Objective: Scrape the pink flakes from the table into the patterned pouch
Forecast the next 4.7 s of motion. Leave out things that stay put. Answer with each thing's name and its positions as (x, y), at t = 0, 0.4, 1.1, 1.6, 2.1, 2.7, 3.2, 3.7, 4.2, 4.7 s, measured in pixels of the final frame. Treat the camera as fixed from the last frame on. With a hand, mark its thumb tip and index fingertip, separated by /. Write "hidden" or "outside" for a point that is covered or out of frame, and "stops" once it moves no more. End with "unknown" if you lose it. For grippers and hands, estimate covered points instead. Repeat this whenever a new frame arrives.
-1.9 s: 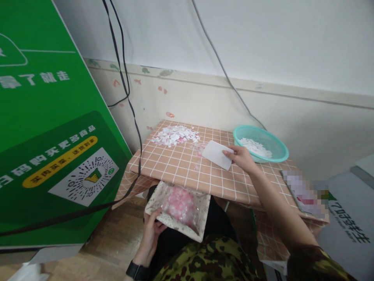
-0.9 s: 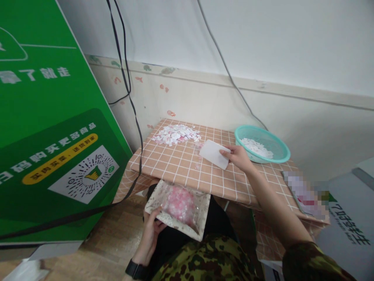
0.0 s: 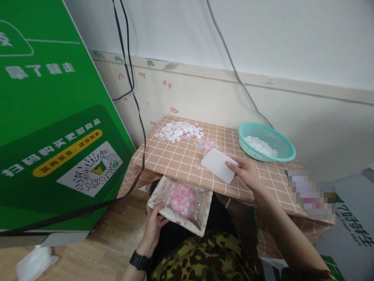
white plastic scraper tray: (219, 165) (212, 173) (212, 148) (211, 149) (207, 145) (202, 155) (216, 148) (210, 148) (205, 148) (201, 159)
right hand: (226, 163)/(223, 163) (220, 169)/(218, 170) (218, 145)/(216, 145) (217, 145)/(215, 146) (212, 144)/(212, 145) (208, 150)/(207, 150) (221, 145)/(220, 146) (215, 145)/(215, 146) (210, 145)/(211, 146) (206, 154)/(205, 155)

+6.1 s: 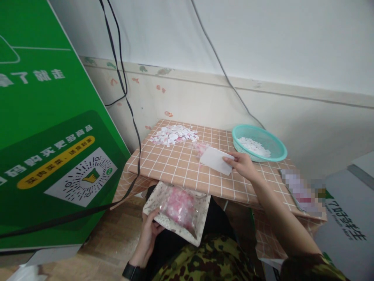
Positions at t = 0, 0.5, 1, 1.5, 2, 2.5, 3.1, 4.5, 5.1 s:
white plastic scraper tray: (217, 160) (212, 162) (214, 157) (216, 155) (203, 157) (213, 157) (217, 153) (208, 157) (203, 161)
right hand: (224, 157)/(222, 157) (219, 159)/(217, 160) (220, 154)/(219, 154) (221, 151)/(221, 152) (210, 155)/(209, 156) (219, 155)/(217, 154) (224, 152)/(222, 151) (215, 154)/(214, 155) (210, 156)/(209, 158)

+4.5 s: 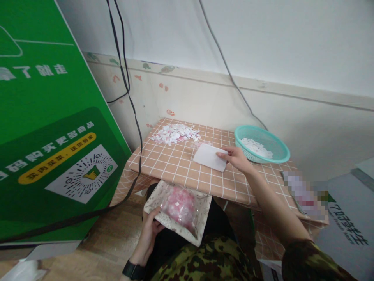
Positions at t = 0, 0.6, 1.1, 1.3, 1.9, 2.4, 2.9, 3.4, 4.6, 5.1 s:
white plastic scraper tray: (210, 157) (204, 160) (197, 177) (213, 158) (202, 154) (194, 166) (225, 150) (222, 154) (218, 153) (225, 156)
right hand: (217, 154)/(216, 155) (212, 156)/(211, 158) (205, 171)/(204, 173) (219, 156)/(218, 156) (208, 151)/(208, 153) (200, 162)/(201, 164) (232, 149)/(231, 149) (232, 156)/(229, 155) (226, 154)/(224, 154) (234, 154)/(235, 160)

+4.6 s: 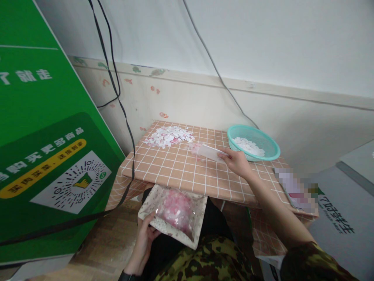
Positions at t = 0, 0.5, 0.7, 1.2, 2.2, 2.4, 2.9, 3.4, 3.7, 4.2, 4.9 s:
white plastic scraper tray: (212, 154) (219, 157) (220, 156) (215, 159) (213, 164) (208, 163) (201, 166) (209, 159) (208, 158) (207, 158) (218, 166)
right hand: (219, 154)/(217, 154) (227, 154)/(228, 160) (228, 155)/(226, 156) (223, 158)/(220, 157) (220, 161)/(219, 161) (216, 161)/(213, 161) (211, 165)/(208, 165) (217, 159)/(214, 158) (216, 157)/(214, 158) (214, 157)/(211, 157) (224, 162)/(223, 164)

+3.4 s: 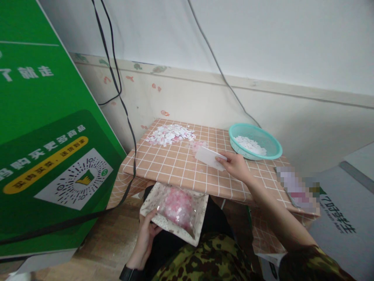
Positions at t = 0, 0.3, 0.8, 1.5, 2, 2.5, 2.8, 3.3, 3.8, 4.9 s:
white plastic scraper tray: (211, 158) (210, 157) (208, 157) (219, 164) (209, 167) (224, 155) (222, 151) (217, 156) (212, 155) (208, 155)
right hand: (219, 158)/(215, 156) (217, 156)/(215, 156) (216, 155)/(213, 155) (226, 160)/(225, 162) (216, 164)/(215, 164) (229, 156)/(227, 153) (229, 153)/(227, 151) (227, 159)/(223, 156) (223, 157)/(219, 154) (218, 153)/(214, 153)

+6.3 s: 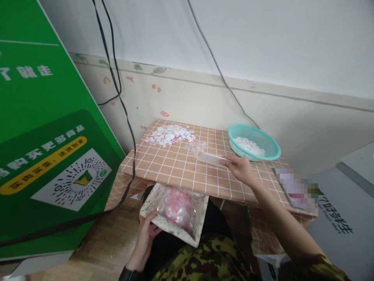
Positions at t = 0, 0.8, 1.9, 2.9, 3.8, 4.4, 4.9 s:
white plastic scraper tray: (213, 161) (201, 168) (210, 157) (195, 174) (201, 150) (191, 176) (208, 149)
right hand: (223, 161)/(219, 161) (210, 165)/(208, 166) (215, 152)/(215, 154) (203, 168)/(202, 170) (206, 148)/(206, 149) (196, 170)/(196, 172) (213, 146)/(212, 147)

